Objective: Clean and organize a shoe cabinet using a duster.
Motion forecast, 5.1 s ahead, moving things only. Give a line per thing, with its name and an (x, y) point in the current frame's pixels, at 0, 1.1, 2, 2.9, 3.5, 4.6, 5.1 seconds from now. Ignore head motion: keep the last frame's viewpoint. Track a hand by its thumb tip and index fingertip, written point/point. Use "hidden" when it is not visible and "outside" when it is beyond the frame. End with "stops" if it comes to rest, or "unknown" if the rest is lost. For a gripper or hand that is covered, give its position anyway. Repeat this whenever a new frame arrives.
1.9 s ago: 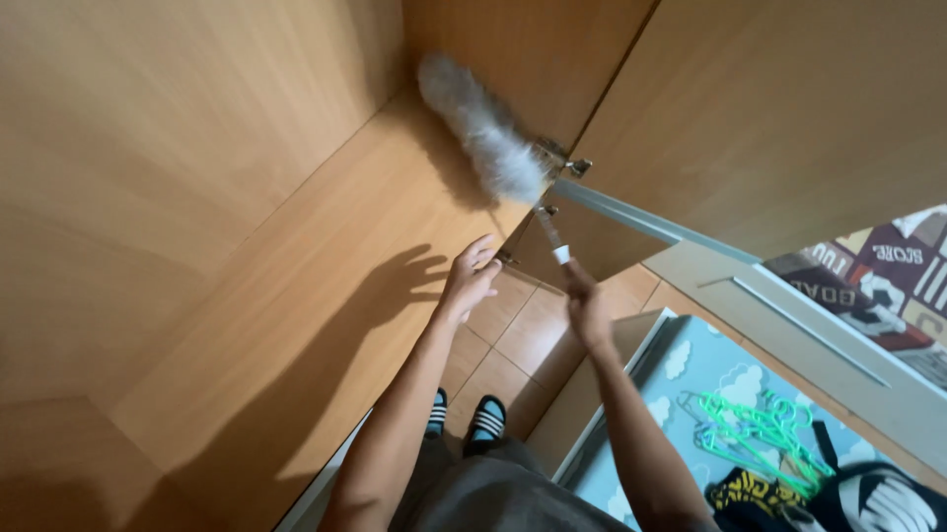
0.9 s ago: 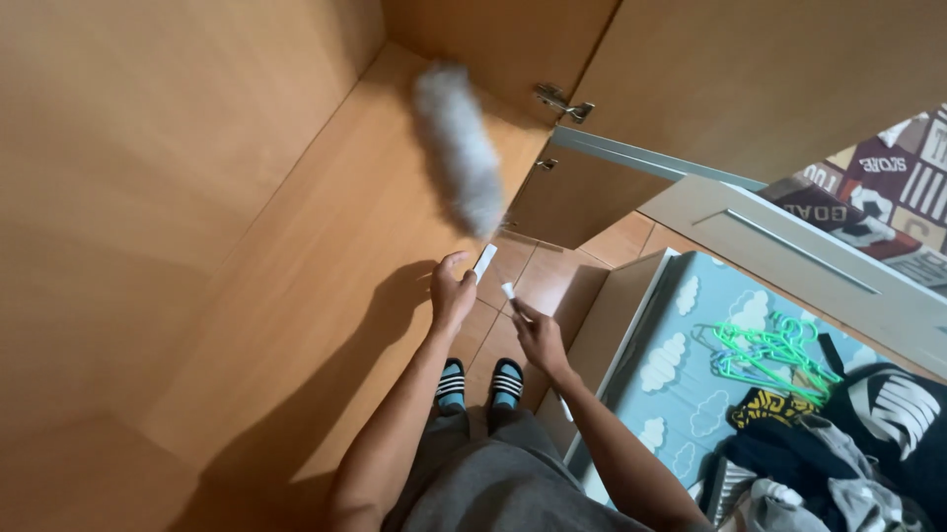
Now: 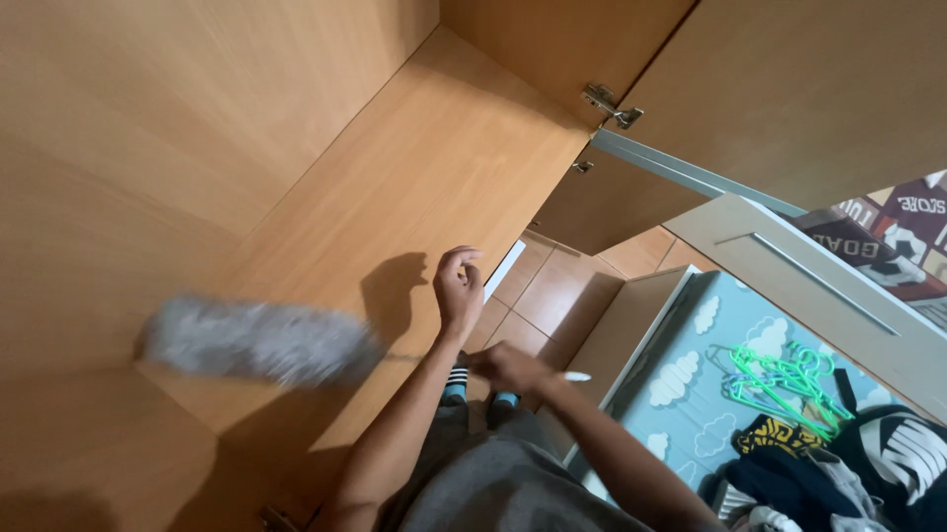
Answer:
gray fluffy duster: (311, 346) (392, 238) (373, 259) (390, 256) (281, 414) (416, 226) (505, 169)
left hand: (467, 264)/(475, 254) (385, 289)/(382, 274) (422, 345)/(398, 336) (420, 358)/(396, 348) (392, 421)/(364, 418) (441, 356)/(422, 345) (470, 321)/(453, 305)
right hand: (477, 373)/(458, 363) (499, 338)/(493, 320) (521, 309)/(500, 291) (502, 348)/(488, 330) (444, 412)/(420, 406) (527, 309)/(514, 295) (571, 278)/(560, 261)

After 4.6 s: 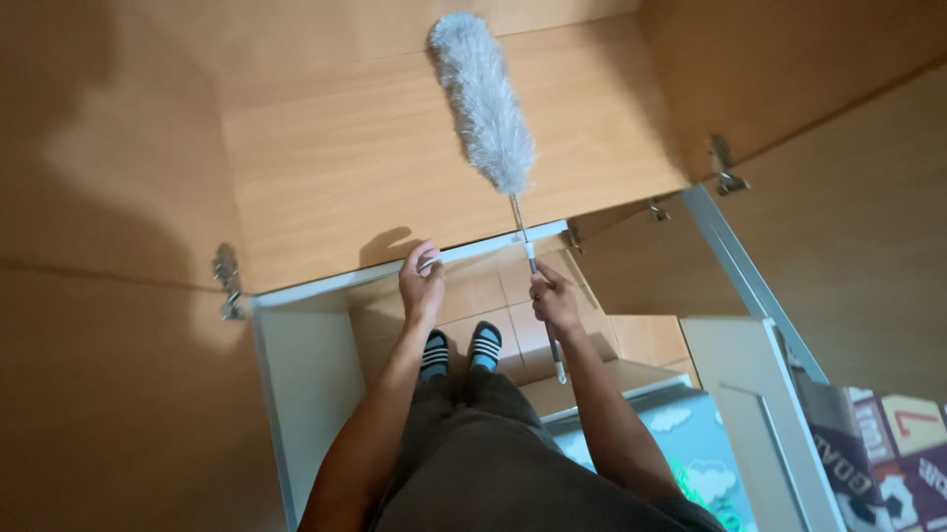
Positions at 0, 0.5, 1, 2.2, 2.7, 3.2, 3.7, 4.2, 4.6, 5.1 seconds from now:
gray fluffy duster: (499, 145) (600, 155) (626, 170) (645, 165) (726, 294) (740, 448) (709, 443) (727, 463) (706, 453) (725, 471)
left hand: (439, 262)/(431, 242) (483, 250)/(480, 228) (508, 248)/(511, 239) (622, 231)/(624, 224) (659, 332)/(663, 326) (656, 464)/(653, 460) (645, 452)/(645, 449) (682, 446)/(686, 442) (664, 433)/(663, 424) (667, 453)/(668, 448)
right hand: (534, 277)/(531, 262) (588, 280)/(589, 264) (597, 297)/(598, 282) (629, 297)/(619, 303) (631, 347)/(632, 348) (648, 466)/(653, 465) outside outside outside outside

